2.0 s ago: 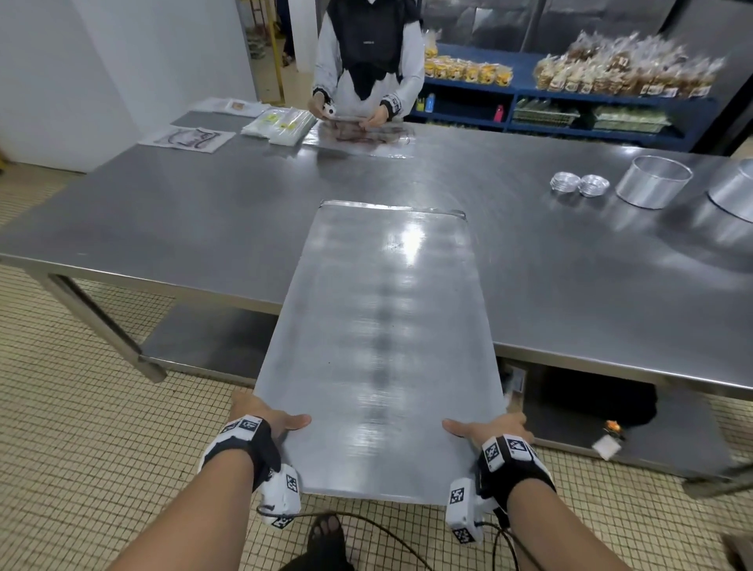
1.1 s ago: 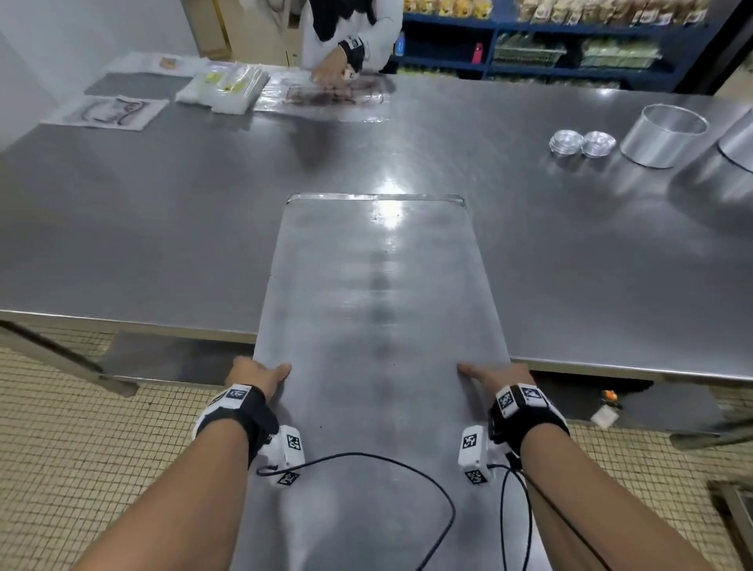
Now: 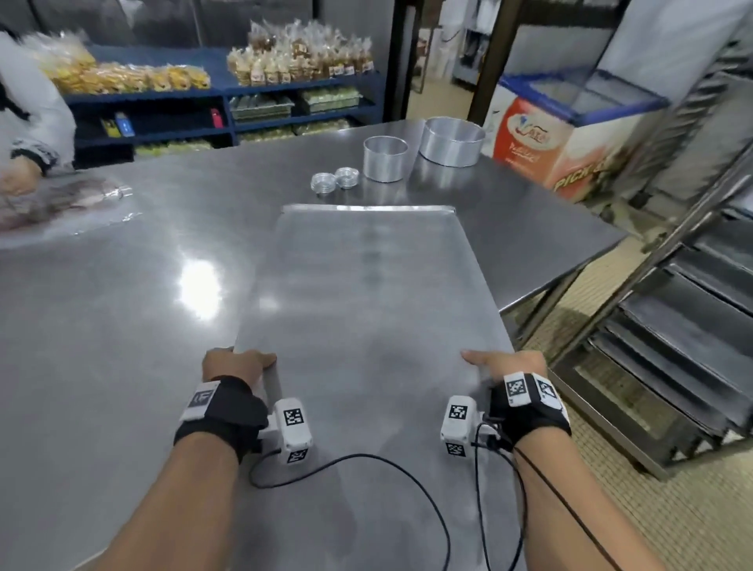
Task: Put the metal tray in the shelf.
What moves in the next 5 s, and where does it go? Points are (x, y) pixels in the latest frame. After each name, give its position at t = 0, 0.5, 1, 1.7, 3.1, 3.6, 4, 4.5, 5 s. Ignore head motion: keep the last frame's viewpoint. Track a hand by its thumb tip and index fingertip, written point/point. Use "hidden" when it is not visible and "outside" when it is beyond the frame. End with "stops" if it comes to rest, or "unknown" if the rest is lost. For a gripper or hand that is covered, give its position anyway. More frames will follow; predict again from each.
large flat metal tray: (374, 359) (580, 327) outside outside outside outside outside outside outside
left hand: (278, 358)/(252, 360) (481, 287)/(452, 286) (662, 297)/(632, 283) (735, 255)/(688, 243) outside outside unknown
right hand: (469, 357)/(490, 367) (706, 373)/(734, 401) outside outside outside outside outside outside outside

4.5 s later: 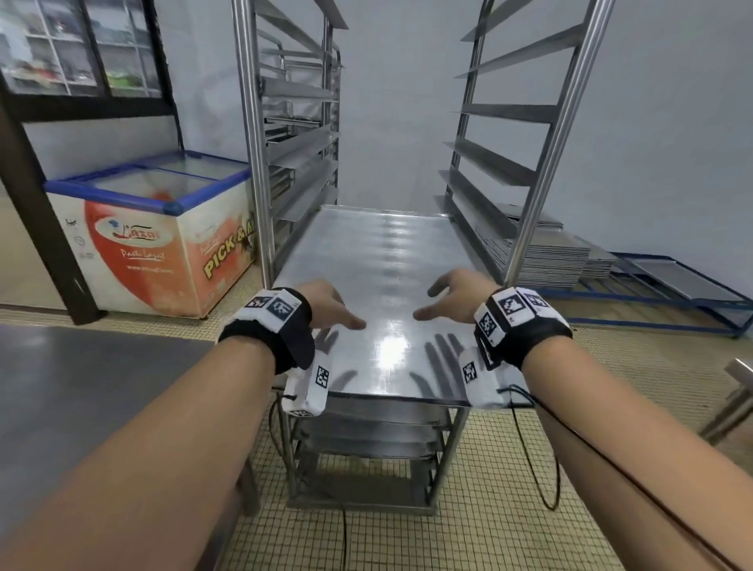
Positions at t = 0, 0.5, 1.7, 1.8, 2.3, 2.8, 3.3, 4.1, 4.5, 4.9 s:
large flat metal tray: (387, 280) (388, 289) (391, 248) (392, 244) (391, 227) (392, 224) (392, 216) stops
tall steel tray rack: (391, 230) (391, 230) (391, 230) (391, 230) (391, 230) (391, 230) (391, 230) (399, 191) (398, 185) (401, 180)
left hand: (366, 321)/(342, 316) (364, 427)/(367, 353) (358, 320)/(366, 291) (356, 312)/(365, 287) (360, 281)/(366, 260) (364, 272)/(369, 249) (376, 240)/(352, 215) (269, 172)/(257, 176) (291, 164)/(279, 171) (298, 157)/(285, 160)
right hand: (415, 314)/(432, 296) (381, 409)/(404, 349) (437, 336)/(430, 309) (437, 326)/(430, 306) (428, 289)/(422, 276) (423, 276)/(420, 265) (444, 224)/(459, 223) (521, 203)/(527, 208) (516, 190)/(521, 195) (505, 184)/(514, 188)

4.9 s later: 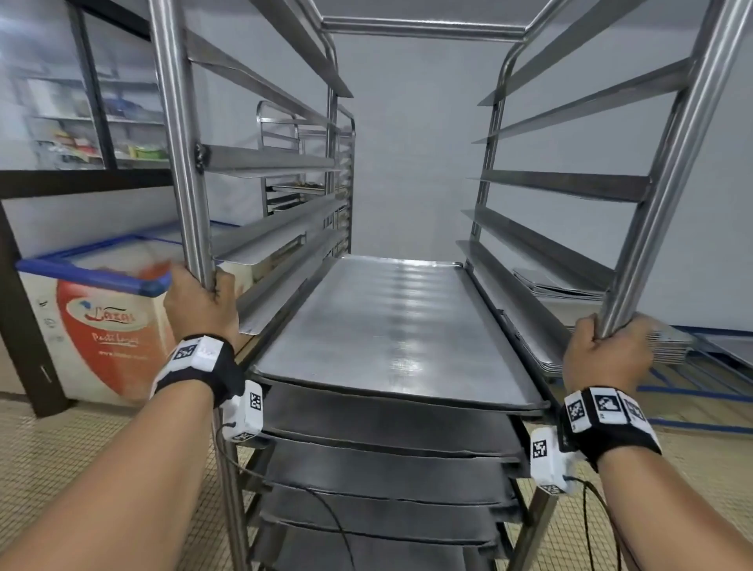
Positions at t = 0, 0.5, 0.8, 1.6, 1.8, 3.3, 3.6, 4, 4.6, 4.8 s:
tall steel tray rack: (402, 298) (402, 283) (405, 274) (438, 256) (451, 254) (476, 227) (481, 223) (481, 219) (476, 212) (475, 212)
left hand: (214, 270)/(196, 273) (245, 254)/(231, 261) (267, 247)/(253, 253) (340, 232)/(327, 233) (363, 229)/(349, 231) (425, 211)/(418, 213) (435, 209)/(426, 209) (440, 207)/(433, 207) (437, 202)/(430, 202) (436, 201)/(430, 202)
right hand: (603, 316)/(619, 321) (576, 295)/(588, 301) (564, 284)/(577, 290) (571, 262)/(583, 265) (576, 258)/(587, 261) (558, 227)/(565, 228) (556, 223)/(562, 223) (551, 217)/(555, 218) (537, 211)/(541, 212) (534, 210)/(538, 211)

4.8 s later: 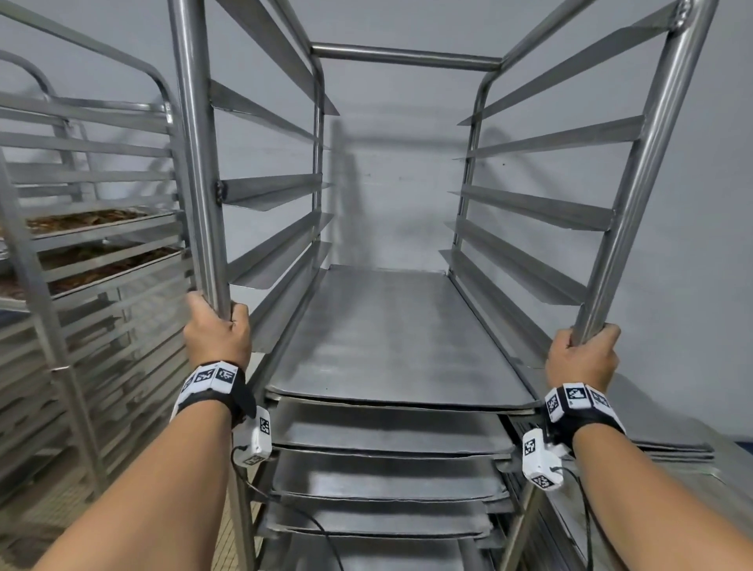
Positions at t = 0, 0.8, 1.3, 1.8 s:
tall steel tray rack: (395, 306) (416, 271) stops
left hand: (232, 306)/(210, 307) (292, 268)/(275, 269) (296, 264)/(281, 264) (300, 266)/(280, 261)
right hand: (575, 333)/(591, 336) (543, 293)/(553, 294) (537, 290)/(546, 291) (527, 298)/(543, 298)

